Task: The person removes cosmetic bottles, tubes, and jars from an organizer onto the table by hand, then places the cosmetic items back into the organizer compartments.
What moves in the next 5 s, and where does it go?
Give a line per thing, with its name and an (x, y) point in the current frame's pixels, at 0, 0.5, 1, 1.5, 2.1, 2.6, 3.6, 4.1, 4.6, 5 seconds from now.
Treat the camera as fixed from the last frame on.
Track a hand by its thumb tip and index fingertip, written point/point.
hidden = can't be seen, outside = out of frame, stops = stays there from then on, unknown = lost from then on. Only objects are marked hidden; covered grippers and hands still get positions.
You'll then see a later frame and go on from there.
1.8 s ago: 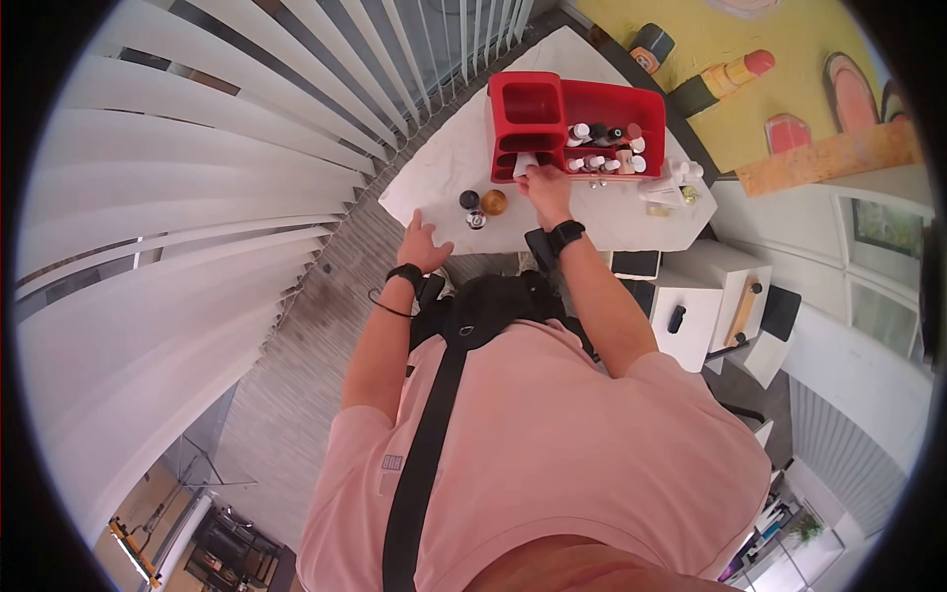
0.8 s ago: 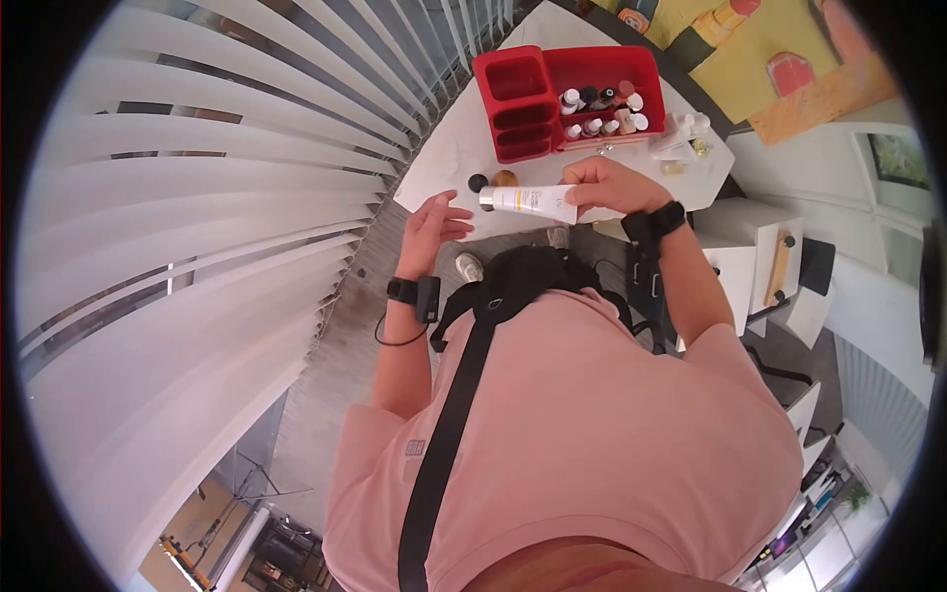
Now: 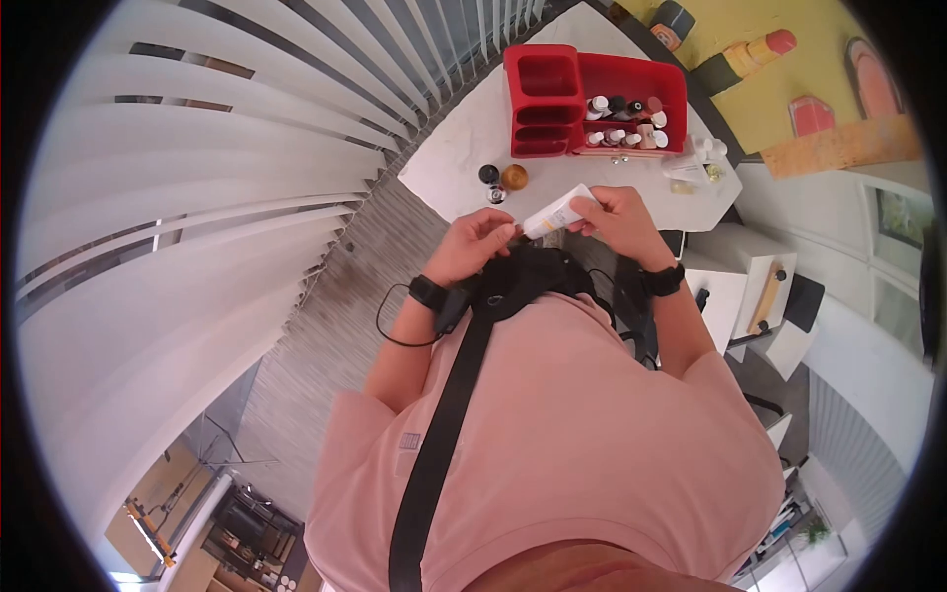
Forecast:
white UV cream tube: (556, 213) (529, 206) (519, 201) stops
left hand: (512, 228)/(516, 226) (479, 226)/(476, 224) (492, 226)/(483, 216) (482, 217)/(472, 208) (477, 218)/(469, 206) (478, 220)/(463, 196) stops
right hand: (576, 202)/(568, 209) (538, 207)/(532, 200) (533, 210)/(521, 202) (522, 201)/(518, 191) (527, 211)/(526, 181) (571, 209)/(579, 178) (591, 210)/(592, 190) (591, 206)/(592, 189) (587, 217)/(588, 204) (595, 241)/(596, 235)

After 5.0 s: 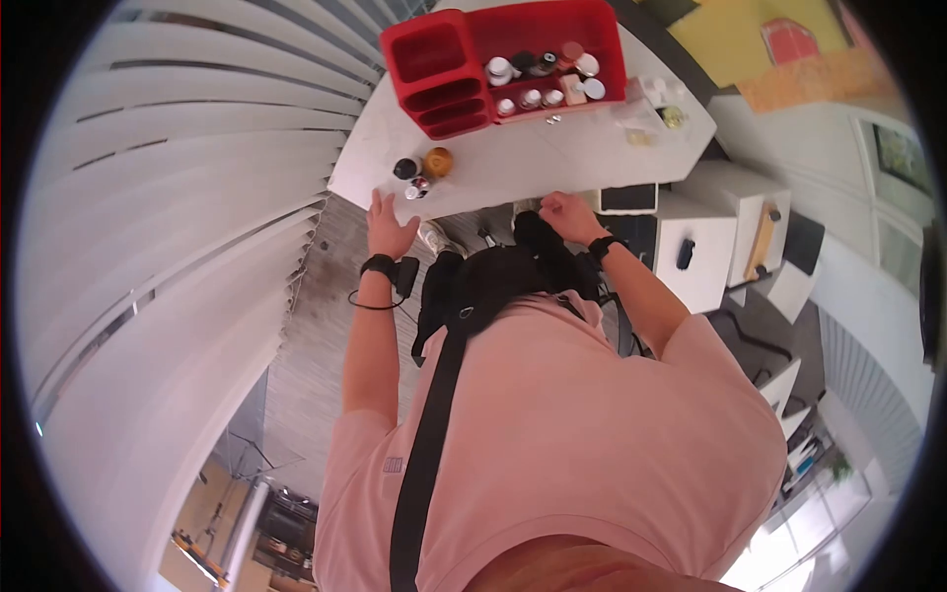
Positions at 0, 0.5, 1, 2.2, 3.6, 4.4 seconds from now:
left hand: (416, 221)/(391, 194) (416, 221)/(391, 193) (413, 226)/(390, 195) (378, 203)/(374, 195) (380, 204)/(374, 196) (377, 206)/(346, 208)
right hand: (543, 213)/(545, 206) (562, 235)/(569, 234) (511, 236)/(515, 227) (525, 269)/(527, 266) (500, 211)/(502, 206) (493, 185)/(495, 177)

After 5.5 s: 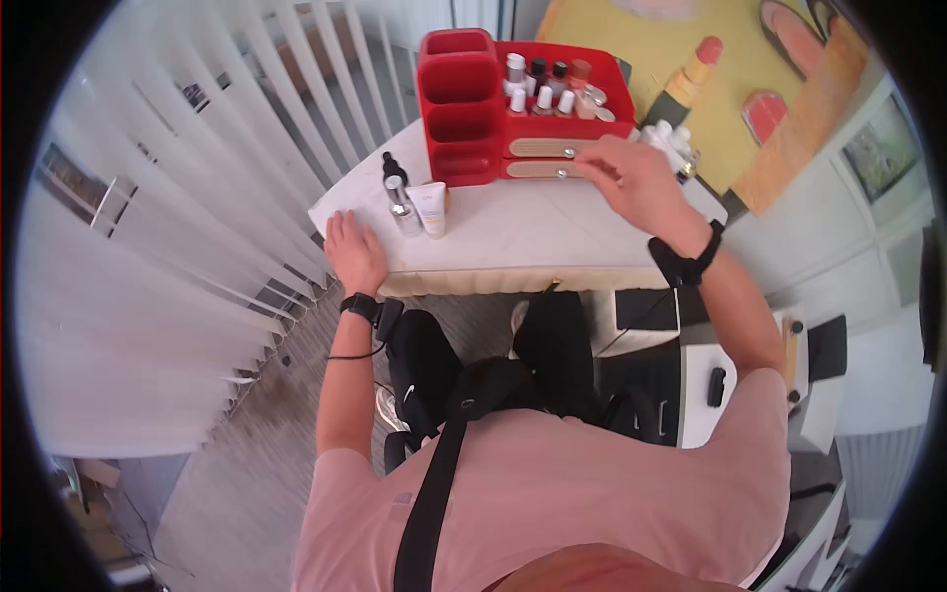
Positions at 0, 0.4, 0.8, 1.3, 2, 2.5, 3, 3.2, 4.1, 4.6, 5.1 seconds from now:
coral nail polish bottle: (516, 107) (516, 107) (516, 107) (516, 107) (516, 107) (516, 107) (516, 105) (518, 103) (488, 182) (488, 195) (488, 193)
left hand: (365, 230)/(348, 212) (365, 230)/(350, 212) (371, 232)/(355, 212) (373, 230)/(360, 207) (367, 236)/(353, 217) (365, 235)/(352, 216) (367, 235)/(354, 217) (368, 235)/(354, 215) (369, 234)/(351, 216) (369, 234)/(352, 216) (410, 264)/(408, 257)
right hand: (585, 167)/(586, 159) (611, 214)/(611, 210) (620, 229)/(622, 225) (803, 250)/(795, 234) (606, 50)/(595, 51) (544, 95)/(544, 88) (527, 103)/(534, 94) (521, 103)/(526, 95) (493, 174)/(502, 172) (490, 187)/(497, 183) (488, 154)/(493, 146)

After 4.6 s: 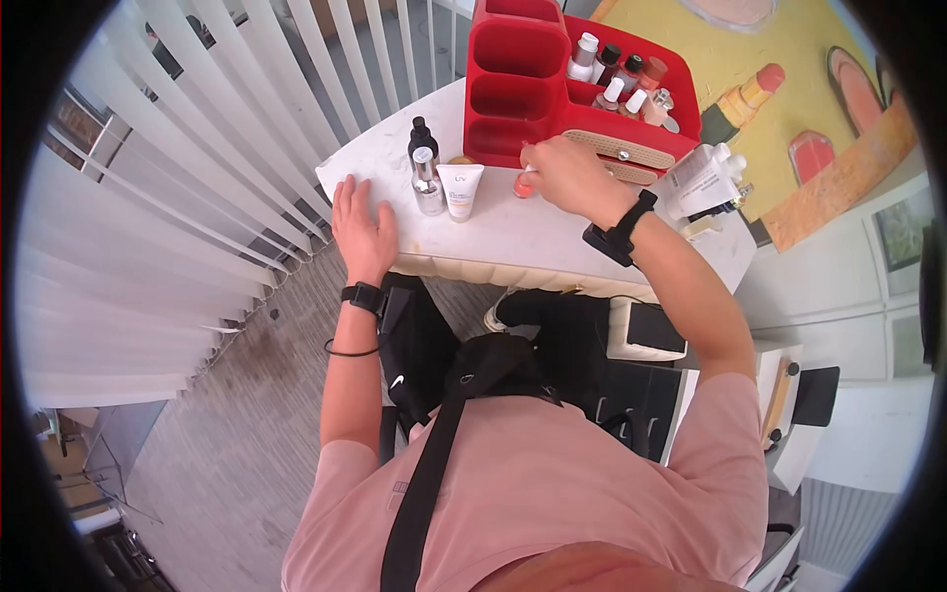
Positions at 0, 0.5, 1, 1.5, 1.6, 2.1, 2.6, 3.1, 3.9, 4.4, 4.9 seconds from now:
left hand: (382, 205)/(365, 182) (430, 254)/(428, 246) (638, 301)/(635, 274) (641, 289)/(630, 270) (644, 286)/(636, 265) (633, 278)/(631, 257) (620, 258)/(621, 248) (638, 281)/(624, 271) (511, 247)/(515, 226) (365, 174)/(369, 185) (376, 176)/(376, 185)
right hand: (531, 177)/(538, 172) (546, 145)/(551, 136) (589, 134)/(583, 136) (589, 143)/(591, 140) (585, 143)/(584, 139) (589, 131)/(580, 128) (590, 142)/(593, 132) (591, 148)/(592, 137) (661, 92)/(663, 81) (618, 95)/(619, 87) (632, 82)/(627, 70)

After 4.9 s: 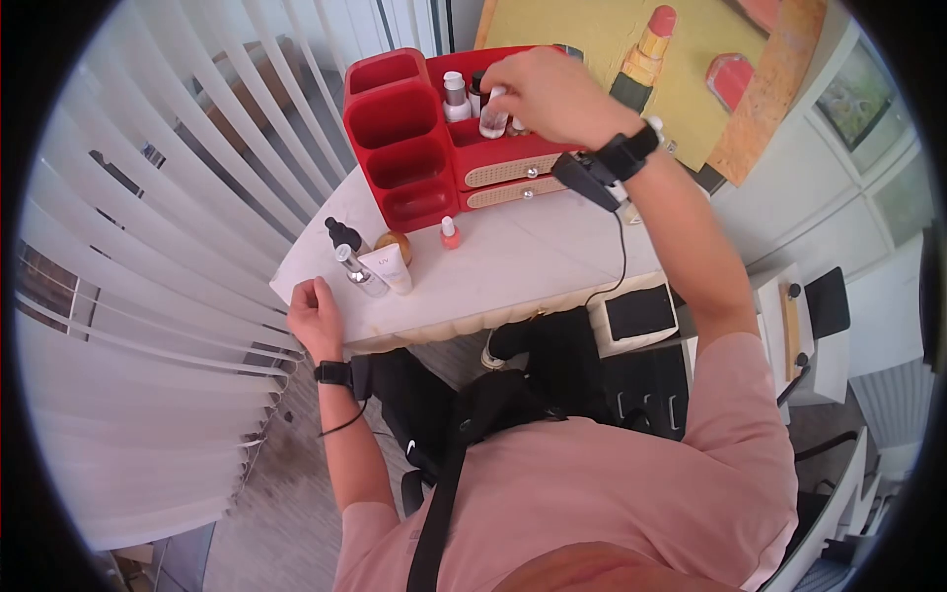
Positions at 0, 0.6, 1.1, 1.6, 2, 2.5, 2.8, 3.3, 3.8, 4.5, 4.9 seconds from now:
clear nail polish bottle: (494, 117) (464, 264) (449, 254) stops
yellow nail polish bottle: (518, 127) (518, 127) (518, 127) (518, 127) (518, 119) (518, 115) (482, 218) (459, 274) stops
left hand: (318, 277)/(322, 284) (318, 281)/(319, 285) (317, 281)/(319, 285) (317, 282)/(319, 285) (317, 283)/(319, 287) (317, 284)/(319, 288) (317, 283)/(319, 287) (317, 284)/(319, 288) (318, 284)/(320, 288) (317, 287)/(318, 287) (459, 346)/(459, 337)
right hand: (502, 102)/(495, 91) (468, 260)/(457, 248) (448, 253)/(449, 243) (511, 144)/(514, 123) (512, 120)/(523, 111) (509, 109)/(524, 105) (486, 213)/(488, 200) (460, 272)/(464, 259) (469, 283)/(476, 258) (502, 227)/(507, 214) (526, 203)/(521, 202)

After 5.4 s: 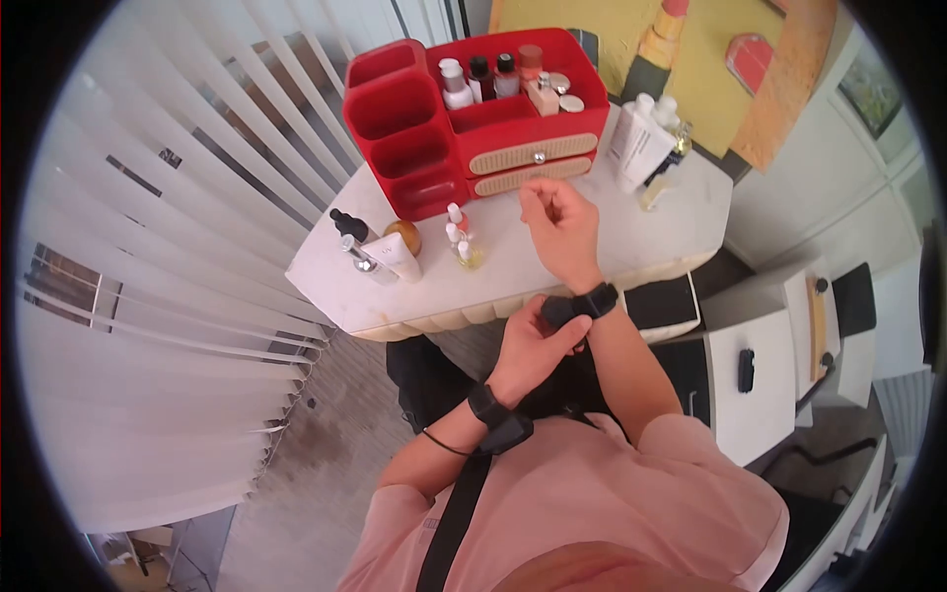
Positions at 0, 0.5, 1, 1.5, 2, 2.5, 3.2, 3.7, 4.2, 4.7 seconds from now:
left hand: (585, 319)/(575, 315) (574, 316)/(569, 309) (541, 317)/(565, 306) (574, 329)/(572, 303) (571, 329)/(561, 310) (571, 344)/(562, 330) (547, 330)/(550, 320) (545, 328)/(548, 315) (554, 331)/(550, 314) (559, 316)/(558, 301)
right hand: (526, 194)/(526, 189) (504, 214)/(505, 204) (528, 180)/(522, 177) (540, 180)/(532, 179) (538, 178)/(527, 177) (531, 186)/(517, 185) (505, 205)/(494, 208) (483, 233)/(479, 226) (467, 229)/(463, 233) (479, 216)/(473, 217)

